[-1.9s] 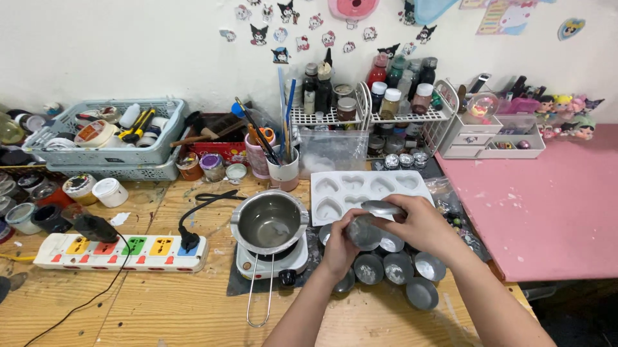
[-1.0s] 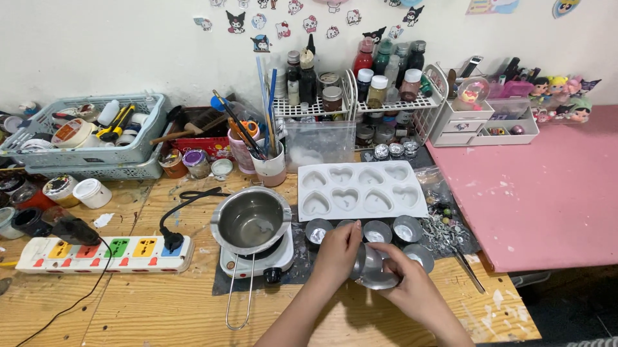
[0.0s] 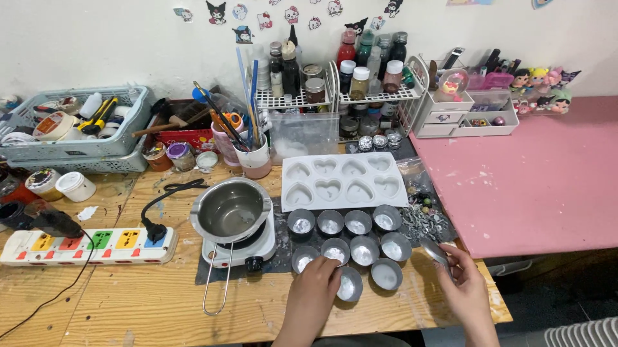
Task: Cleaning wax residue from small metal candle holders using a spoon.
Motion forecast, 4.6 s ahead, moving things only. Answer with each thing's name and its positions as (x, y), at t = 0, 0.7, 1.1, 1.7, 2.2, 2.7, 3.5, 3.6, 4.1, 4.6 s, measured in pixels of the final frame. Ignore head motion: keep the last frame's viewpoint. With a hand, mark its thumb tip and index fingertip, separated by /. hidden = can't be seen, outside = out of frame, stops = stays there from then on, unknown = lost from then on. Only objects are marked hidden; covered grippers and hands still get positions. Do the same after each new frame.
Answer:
metal spoon: (439, 258) (421, 241) (420, 237) (413, 234) (412, 233) (415, 235) (415, 235) (415, 235) (429, 239) (400, 232)
small metal candle holder: (386, 275) (386, 275) (386, 275) (386, 275) (386, 275) (386, 275) (375, 250) (371, 244) (360, 244) (348, 237)
left hand: (340, 275)/(337, 266) (382, 277)/(380, 274) (357, 231)/(357, 225) (311, 233)/(308, 237) (321, 234)/(325, 232) (339, 231)/(341, 222) (370, 253)/(373, 229) (364, 243)/(369, 225) (342, 228)/(356, 223) (353, 229)/(356, 221)
right hand: (436, 267)/(441, 248) (417, 244)/(425, 231) (424, 245)/(428, 236) (426, 242)/(427, 237) (423, 246)/(424, 241) (397, 288)/(401, 265) (386, 272)/(391, 257) (396, 263)/(403, 247) (431, 258)/(439, 242) (412, 242)/(403, 238)

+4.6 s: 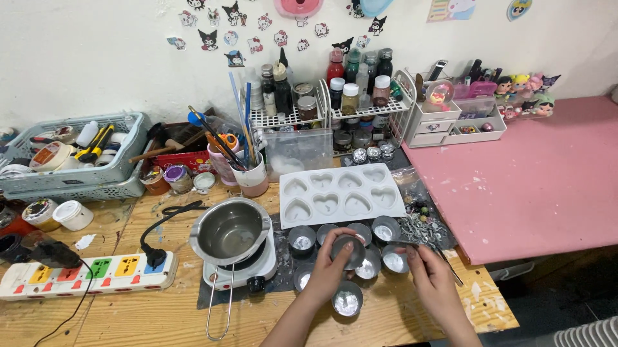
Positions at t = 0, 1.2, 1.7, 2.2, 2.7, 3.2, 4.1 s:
metal spoon: (398, 245) (328, 226) (320, 223) (318, 219) (318, 219) (318, 218) (320, 224)
small metal candle holder: (348, 252) (321, 225) stops
left hand: (351, 244)/(354, 235) (295, 210)/(318, 210) stops
right hand: (410, 254)/(401, 250) (348, 238)/(344, 231) (341, 234)/(338, 228) (338, 229)/(337, 222) (341, 227)/(337, 220) (342, 228)/(336, 220) (343, 232)/(339, 227)

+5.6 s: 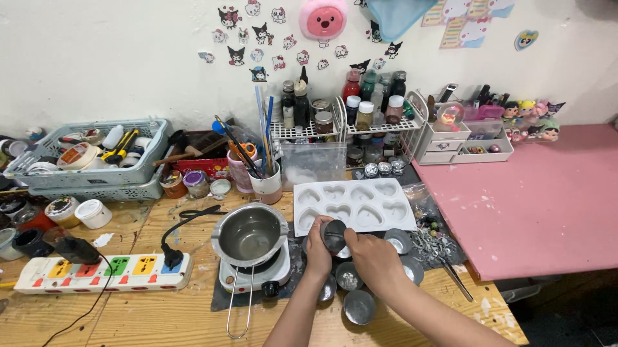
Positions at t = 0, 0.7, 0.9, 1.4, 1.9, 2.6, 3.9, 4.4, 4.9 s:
right hand: (358, 249)/(355, 243) (361, 256)/(358, 248) (357, 243)/(354, 235) (360, 257)/(356, 248) (360, 252)/(357, 247) (356, 252)/(353, 246) (358, 248)/(357, 245) (359, 256)/(357, 250) (339, 245)/(350, 259)

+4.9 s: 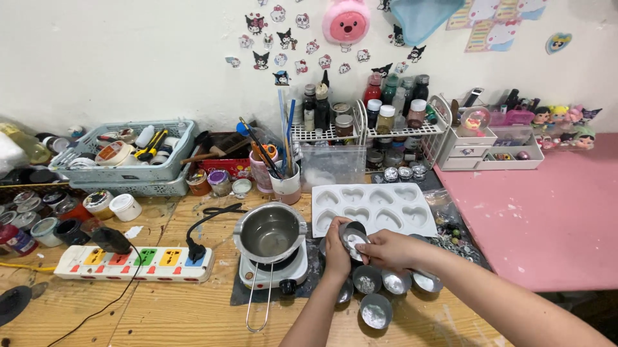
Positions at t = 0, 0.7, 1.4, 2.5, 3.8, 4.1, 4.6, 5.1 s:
metal spoon: (358, 248) (282, 218) (311, 220) (446, 272) hidden hidden hidden hidden
small metal candle holder: (352, 237) hidden hidden (341, 242) hidden hidden (331, 250) (331, 250)
small metal candle holder: (366, 280) (366, 280) (366, 280) (366, 280) (269, 214) (272, 217) (278, 207) (278, 204)
left hand: (333, 222)/(351, 228) (334, 223)/(341, 225) (328, 222)/(346, 236) (359, 238)/(358, 238) (355, 229)/(354, 220) (357, 230)/(354, 218) (366, 245)/(360, 235) (251, 232)/(238, 205)
right hand: (357, 248)/(369, 263) (287, 227)/(308, 214) (316, 231)/(330, 222) (437, 279)/(447, 264) (297, 221)/(285, 211) (298, 220)/(285, 212) (297, 212)/(293, 204) (297, 211)/(301, 206)

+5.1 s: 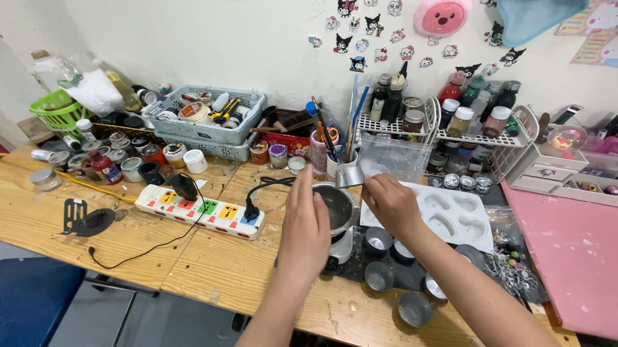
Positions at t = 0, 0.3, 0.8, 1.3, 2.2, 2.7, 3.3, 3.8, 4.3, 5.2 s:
metal spoon: hidden hidden hidden (523, 313) (523, 313) (523, 313) (523, 294) (448, 241) (425, 234) (421, 239)
small metal candle holder: (349, 176) (341, 188) (398, 207) (413, 276) stops
small metal candle holder: (404, 249) (404, 249) (404, 249) (404, 249) (417, 237) (436, 235) (421, 231) (415, 237) (409, 240) (408, 244)
left hand: (323, 196)/(313, 169) (325, 193)/(318, 170) (355, 232)/(351, 203) (409, 255)/(412, 249) (413, 253)/(421, 249) (445, 251)/(441, 219) (430, 236)/(426, 218) (406, 220)/(423, 217) (399, 218)/(418, 222) (402, 220)/(418, 232)
right hand: (362, 190)/(367, 185) (357, 198)/(360, 193) (412, 206)/(418, 205) (423, 271)/(427, 268) (427, 256)/(438, 232) (443, 254)/(459, 229) (523, 306)/(533, 287) (459, 256)/(461, 250) (440, 251)/(438, 245) (435, 262)/(429, 249)

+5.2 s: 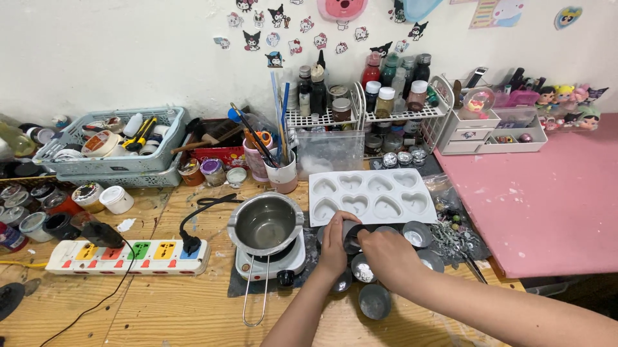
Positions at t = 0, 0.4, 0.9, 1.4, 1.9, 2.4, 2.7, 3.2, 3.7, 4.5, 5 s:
metal spoon: (356, 234) (356, 235) (354, 234) (285, 199) (272, 204) (327, 199) (354, 234) (351, 229) (353, 234) (355, 241) (358, 242)
right hand: (376, 252)/(368, 240) (372, 254)/(370, 251) (350, 232)/(362, 250) (287, 205)/(306, 202) (277, 214)/(297, 197) (342, 203)/(345, 197) (371, 241)/(380, 236) (375, 240)/(373, 234) (375, 252)/(373, 244) (377, 262)/(374, 248) (379, 266)/(372, 248)

